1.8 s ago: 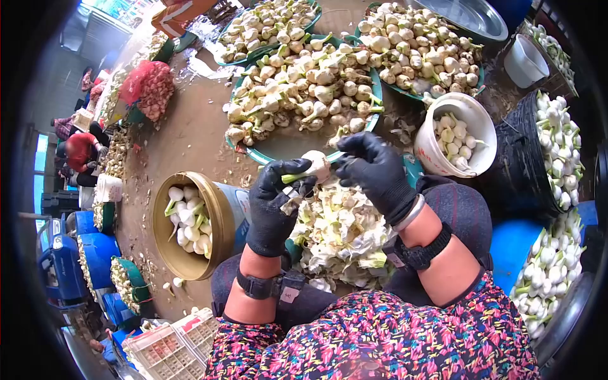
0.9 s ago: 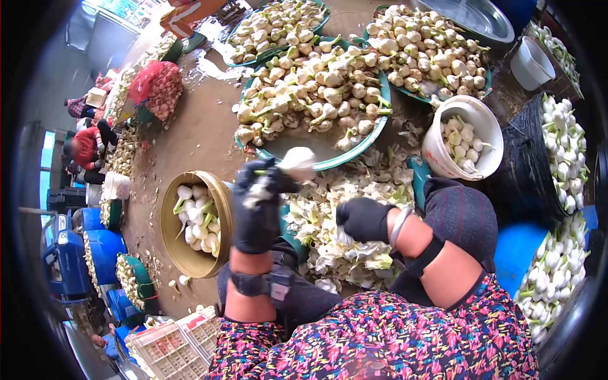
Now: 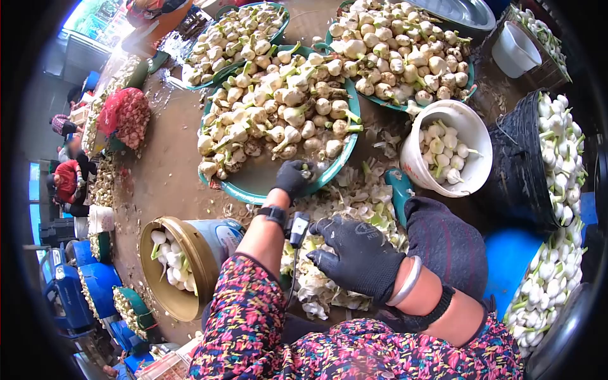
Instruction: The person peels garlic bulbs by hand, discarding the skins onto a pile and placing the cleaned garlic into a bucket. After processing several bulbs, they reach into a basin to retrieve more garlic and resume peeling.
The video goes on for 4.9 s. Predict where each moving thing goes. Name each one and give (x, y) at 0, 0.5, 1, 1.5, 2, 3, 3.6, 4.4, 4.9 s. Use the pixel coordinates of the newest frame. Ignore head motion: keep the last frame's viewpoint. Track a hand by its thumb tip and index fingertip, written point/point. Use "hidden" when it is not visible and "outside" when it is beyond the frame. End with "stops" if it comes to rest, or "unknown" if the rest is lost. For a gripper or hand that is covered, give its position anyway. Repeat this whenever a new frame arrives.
garlic bulb with green stem: hidden (290, 241) (286, 241) (292, 254) (299, 238) (254, 233) (290, 222) hidden hidden
left hand: (311, 178)/(307, 165) (277, 252)/(276, 233) (265, 252)/(275, 237) (268, 255)/(270, 240) (273, 255)/(280, 239) (247, 239)/(253, 232) (282, 220)/(277, 212) (286, 151)/(278, 138) (264, 217)/(274, 198)
right hand: (314, 255)/(312, 230) (287, 259)/(281, 219) (284, 257)/(280, 216) (292, 233)/(286, 253) (292, 252)/(297, 231) (298, 288)/(284, 269) (302, 246)/(298, 244) (318, 259)/(319, 248) (308, 226)/(306, 168)

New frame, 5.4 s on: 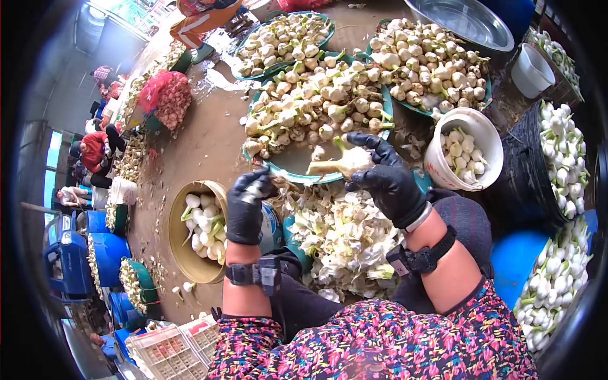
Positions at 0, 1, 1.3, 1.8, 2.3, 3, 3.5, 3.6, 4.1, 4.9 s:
garlic bulb with green stem: (354, 162) (318, 180) (313, 184) (317, 174) (327, 183) (349, 176) (328, 173) (327, 177) (300, 172) hidden
left hand: (273, 182)/(276, 174) (296, 185)/(302, 173) (292, 194)/(293, 188) (297, 194)/(298, 186) (303, 197)/(306, 191) (306, 197)/(310, 188) (302, 196)/(306, 173) (310, 194)/(308, 165) (279, 172)/(289, 164) (284, 172)/(287, 161)
right hand: (359, 175)/(349, 147) (336, 190)/(330, 155) (331, 191)/(323, 157) (332, 179)/(330, 152) (345, 181)/(338, 158) (374, 171)/(369, 150) (325, 189)/(327, 164) (322, 192)/(327, 163) (329, 196)/(323, 184) (365, 154)/(363, 154)

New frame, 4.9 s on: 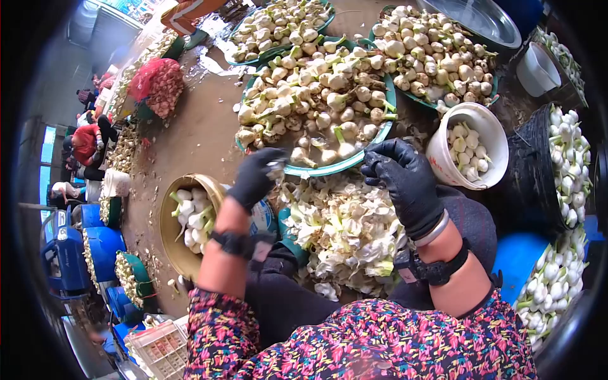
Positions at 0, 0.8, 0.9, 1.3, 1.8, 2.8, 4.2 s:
garlic bulb with green stem: hidden (355, 168) (362, 174) (341, 179) (345, 173) (345, 176) (336, 188)
left hand: (280, 168)/(282, 156) (330, 160)/(331, 151) (292, 156)/(291, 155) (313, 182)/(321, 171) (313, 188)/(321, 176) (316, 194)/(324, 180) (319, 199)/(319, 181)
right hand: (372, 155)/(370, 154) (343, 181)/(349, 150) (349, 187)/(355, 162) (333, 198)/(343, 157) (336, 192)/(345, 153) (344, 179)/(344, 158) (336, 190)/(333, 180)

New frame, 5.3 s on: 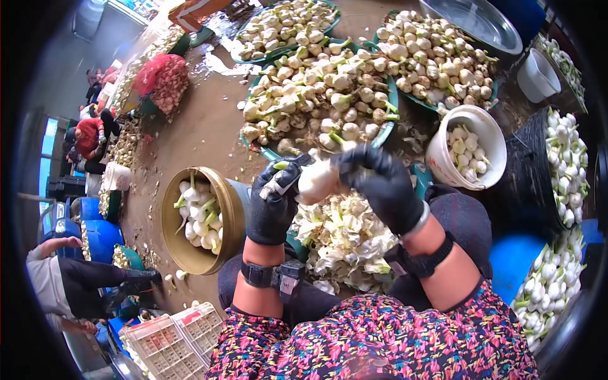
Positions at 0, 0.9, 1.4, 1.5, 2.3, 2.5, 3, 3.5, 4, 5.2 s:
garlic bulb with green stem: (316, 180) (187, 179) hidden hidden hidden hidden hidden hidden hidden hidden
garlic bulb with short stem: hidden hidden hidden hidden (330, 180) (334, 175) (332, 185) (337, 178) (343, 181) hidden
left hand: (299, 173)/(300, 167) (183, 181)/(182, 166) (314, 162)/(322, 158) (314, 160)/(317, 157) (314, 191)/(320, 181) (313, 189)/(324, 177) (318, 194)/(325, 183) (325, 189)/(329, 178) (332, 188)/(335, 183) (336, 194)/(331, 188)
right hand: (348, 176)/(342, 165) (335, 212)/(347, 217) (343, 206)/(348, 199) (346, 199)/(350, 188) (330, 191)/(329, 168) (329, 187)/(331, 163) (342, 170)/(335, 169) (337, 167)/(336, 162) (354, 160)/(339, 181) (445, 139)/(460, 122)

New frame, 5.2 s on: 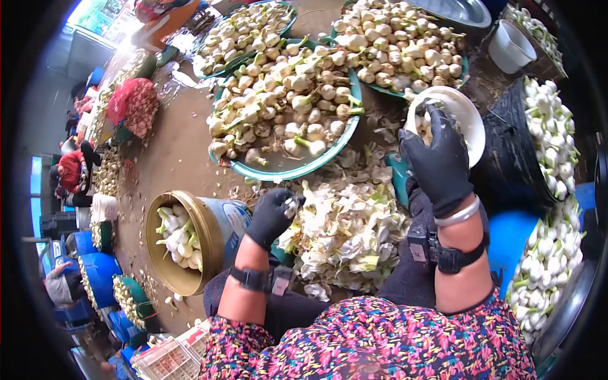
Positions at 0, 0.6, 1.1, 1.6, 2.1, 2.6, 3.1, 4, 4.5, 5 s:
garlic bulb with long green stem: (316, 147) (307, 153) (298, 173) (296, 190) (302, 205) (269, 195) (266, 191) hidden hidden hidden
left hand: (301, 202)/(297, 196) (296, 162)/(297, 149) (276, 182)/(283, 170) (271, 198)/(278, 191) (269, 204)/(266, 176) (237, 196)/(248, 182) (245, 203)/(242, 189) (313, 150)/(305, 141) (271, 180)/(279, 168) (265, 198)/(272, 181)
right hand: (402, 131)/(419, 108) (346, 160)/(352, 138) (297, 189)/(294, 159) (294, 191)/(292, 169) (300, 180)/(290, 203) (320, 243)/(319, 237) (306, 193)/(309, 192) (316, 206)/(320, 194) (289, 202)/(295, 164) (286, 211)/(289, 161)

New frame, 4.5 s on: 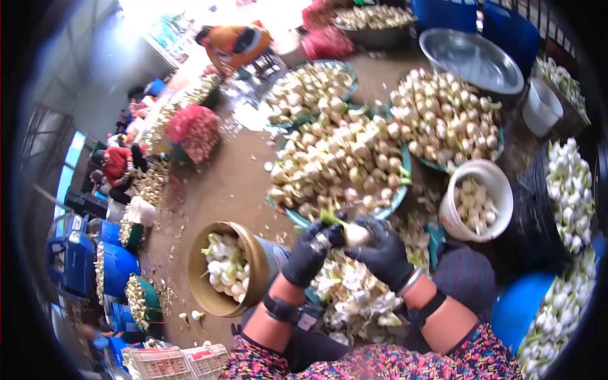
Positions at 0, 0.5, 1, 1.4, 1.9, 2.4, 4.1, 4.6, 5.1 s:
garlic bulb with green stem: (355, 234) (351, 240) (359, 260) (352, 254) (331, 233) (239, 231) hidden hidden hidden
large garlic bulb: hidden hidden hidden hidden hidden hidden (395, 212) (363, 237) (364, 251)
left hand: (339, 231)/(345, 223) (332, 244)/(337, 232) (335, 252)/(338, 235) (333, 247)/(339, 236) (325, 238)/(324, 225) (226, 231)/(226, 224) (340, 246)/(351, 237) (347, 240)/(350, 235) (340, 251)/(343, 240)
right hand: (349, 250)/(357, 221) (347, 256)/(357, 218) (357, 243)/(345, 253) (359, 243)/(355, 234) (349, 266)/(358, 248) (369, 277)/(366, 271) (394, 215)/(391, 194) (359, 254)/(366, 219) (370, 236)/(360, 236)

